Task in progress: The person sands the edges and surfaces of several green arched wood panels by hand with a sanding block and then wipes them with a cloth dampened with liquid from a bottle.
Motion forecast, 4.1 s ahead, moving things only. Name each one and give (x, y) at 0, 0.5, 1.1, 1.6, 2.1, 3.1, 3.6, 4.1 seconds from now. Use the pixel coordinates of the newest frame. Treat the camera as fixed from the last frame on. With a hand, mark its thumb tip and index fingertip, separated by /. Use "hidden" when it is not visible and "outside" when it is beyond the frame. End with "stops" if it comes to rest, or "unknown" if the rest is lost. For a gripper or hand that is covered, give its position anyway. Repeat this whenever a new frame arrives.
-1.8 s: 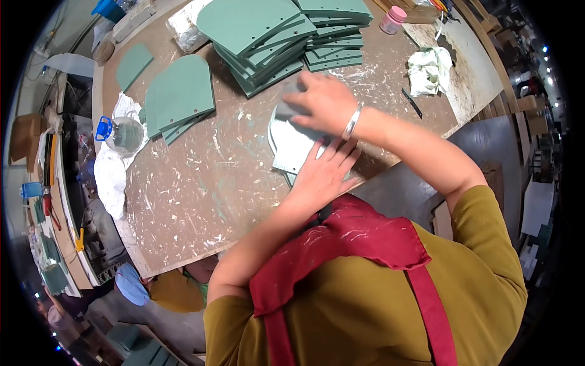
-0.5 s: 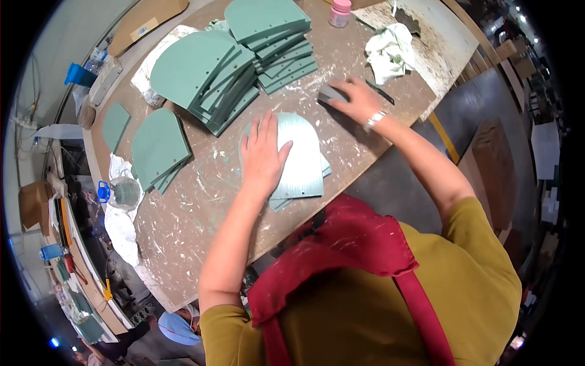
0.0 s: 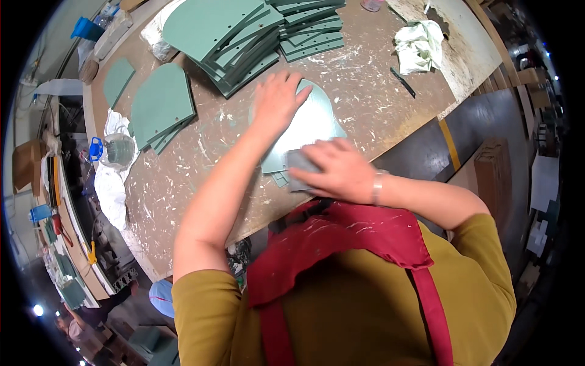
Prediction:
gray sanding block: (303, 169) (380, 107) (359, 79) (359, 79) (359, 79) (343, 77) (353, 113) (345, 128)
green arched wood panel: (297, 126) (308, 122) (293, 117) (287, 110) (287, 68) (207, 16) (213, 15) (213, 15)
green arched wood panel: hidden hidden hidden (312, 150) (312, 150) (312, 150) (301, 129) (298, 131)
left hand: (308, 92)/(299, 80) (288, 75)/(290, 68) (274, 130)/(257, 122) (269, 141)/(262, 137) (269, 109)/(259, 100) (162, 30)/(164, 41) (276, 95)/(265, 82) (275, 92)/(271, 92)
right hand: (315, 189)/(293, 171) (380, 116)/(379, 91) (310, 105)/(299, 84) (314, 101)/(318, 57) (304, 64)/(319, 12) (346, 99)/(344, 82) (354, 126)/(347, 97) (344, 143)/(339, 112)

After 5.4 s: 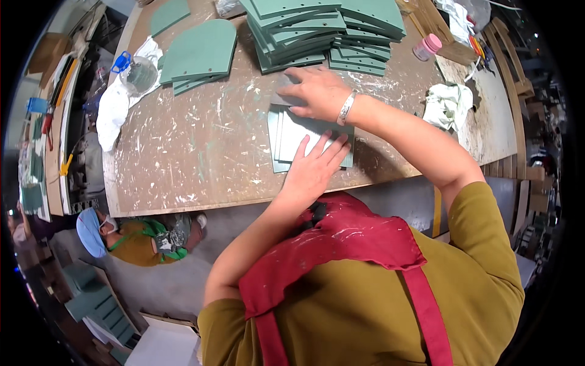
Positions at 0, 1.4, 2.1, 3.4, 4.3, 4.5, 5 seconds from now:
gray sanding block: (291, 90) (396, 107) (304, 79) (350, 94) (343, 104) (350, 123) (342, 84)
green arched wood panel: (309, 133) (325, 126) (287, 129) (297, 135) (312, 117) (312, 118) (312, 126)
left hand: (334, 169)/(346, 144) (332, 167)/(342, 141) (262, 139)/(253, 124) (261, 144)/(260, 143) (318, 132)/(323, 104) (323, 144)/(330, 117) (323, 161)/(334, 135)
right hand: (294, 126)/(280, 112) (398, 102)/(396, 91) (308, 98)/(306, 66) (346, 104)/(353, 83) (341, 127)/(350, 103) (345, 130)/(351, 108) (333, 99)/(336, 78)

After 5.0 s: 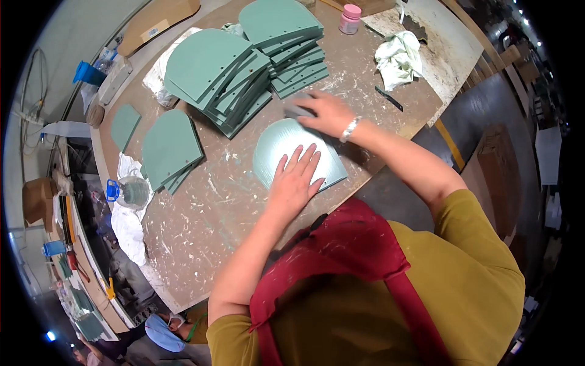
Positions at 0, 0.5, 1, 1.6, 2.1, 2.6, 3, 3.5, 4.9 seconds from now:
gray sanding block: (298, 106) (307, 112) (330, 108) (326, 118) (327, 118) (339, 148) (318, 129) (310, 113) (272, 175)
green arched wood panel: (294, 160) (296, 160) (298, 158) (299, 163) (170, 169) (164, 161) stops
green arched wood panel: (307, 153) (307, 153) (307, 153) (307, 153) (307, 153) (297, 152) (303, 161) (304, 164) (295, 157)
left hand: (320, 181)/(317, 154) (320, 182)/(318, 156) (316, 170)/(309, 147) (263, 148)/(256, 146) (134, 147)/(138, 148) (268, 157)/(257, 136) (280, 149)/(264, 131) (295, 161)/(281, 138) (333, 194)/(340, 170)
right hand: (298, 125)/(290, 105) (308, 126)/(299, 107) (331, 123)/(324, 104) (330, 133)/(321, 112) (330, 132)/(323, 111) (343, 168)/(335, 143) (319, 143)/(317, 120) (313, 129)/(310, 102) (288, 174)/(269, 166)

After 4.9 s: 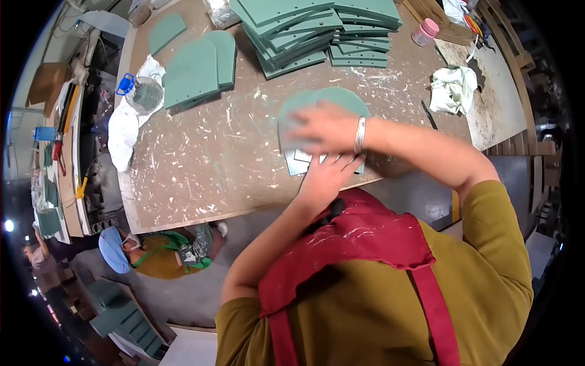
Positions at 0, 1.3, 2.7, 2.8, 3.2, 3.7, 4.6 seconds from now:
gray sanding block: (294, 131) (341, 142) (301, 120) (367, 96) (301, 113) (345, 62) (340, 65)
green arched wood panel: (327, 124) (331, 129) (297, 161) (303, 135) (301, 115) (295, 106) (284, 128)
left hand: (342, 177)/(360, 158) (313, 115)/(314, 93) (288, 136)/(278, 120) (280, 135)/(271, 119) (286, 130)/(273, 110) (291, 126)/(282, 106) (293, 128)/(288, 115)
right hand: (311, 137)/(296, 122) (348, 160)/(339, 130) (319, 139)/(313, 103) (357, 111)/(359, 83) (312, 139)/(308, 91) (346, 69)/(346, 55) (340, 91)/(346, 49)

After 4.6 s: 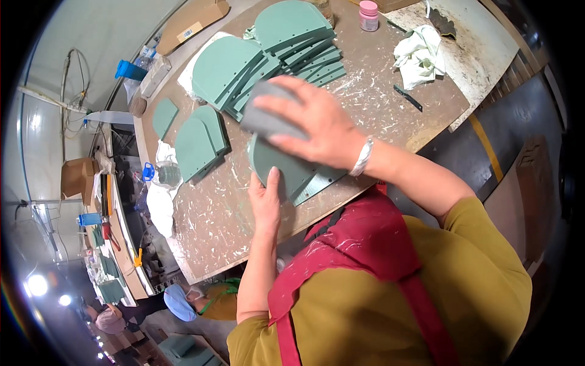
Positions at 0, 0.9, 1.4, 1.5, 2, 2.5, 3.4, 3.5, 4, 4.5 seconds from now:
gray sanding block: (272, 112) (340, 145) (359, 146) (347, 164) (320, 131) (280, 179) (311, 201) (323, 208) (341, 157) (330, 150)
green arched wood panel: (282, 167) (201, 102) (194, 149) stops
green arched wood panel: (315, 181) (315, 181) (315, 181) (315, 181) (300, 162) (302, 155) (293, 164) (293, 165) (298, 164) (308, 171)
left hand: (274, 170)/(271, 159) (173, 124)/(180, 111) (215, 113)/(195, 104) (273, 149)/(256, 127) (301, 167)/(288, 146) (351, 184)/(345, 161) (286, 139)/(280, 123) (286, 138)/(280, 122) (314, 161)/(302, 139) (351, 207)/(338, 173)
right hand: (284, 131)/(271, 96) (339, 153)/(338, 130) (358, 164)/(356, 139) (354, 180)/(344, 157) (326, 144)/(318, 122) (293, 185)/(274, 176) (327, 210)/(304, 201) (340, 218)/(315, 212) (345, 165)/(338, 142) (331, 147)/(324, 133)

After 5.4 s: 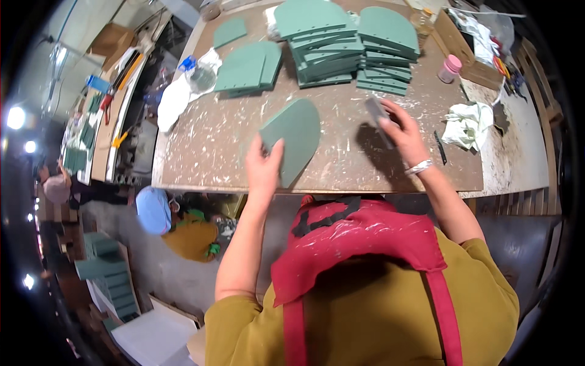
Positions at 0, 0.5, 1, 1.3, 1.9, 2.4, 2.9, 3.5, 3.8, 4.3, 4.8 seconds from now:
gray sanding block: (379, 119) (311, 100) (318, 102) (330, 98) (331, 102) (346, 113) (311, 97) (326, 74) (350, 90) (303, 116) (341, 135)
green arched wood panel: (292, 140) (291, 146) (299, 147) (304, 142) (299, 141) (303, 145) (303, 145) (291, 119) (269, 95) (256, 103) (231, 62)
left hand: (283, 143)/(279, 136) (276, 154)/(272, 142) (299, 143)/(294, 137) (306, 142)/(298, 130) (281, 140)/(277, 125) (277, 151)/(275, 139) (284, 145)/(288, 143) (266, 133)/(271, 132) (240, 113)/(250, 107) (235, 116)/(245, 113) (209, 66)/(215, 70)
right hand: (380, 123)/(377, 104) (309, 123)/(308, 97) (327, 109)/(321, 86) (335, 100)/(330, 79) (329, 117)/(332, 91) (348, 113)/(347, 106) (314, 123)/(315, 98) (329, 94)/(337, 73) (347, 97)/(355, 79) (303, 144)/(311, 110) (342, 152)/(352, 131)

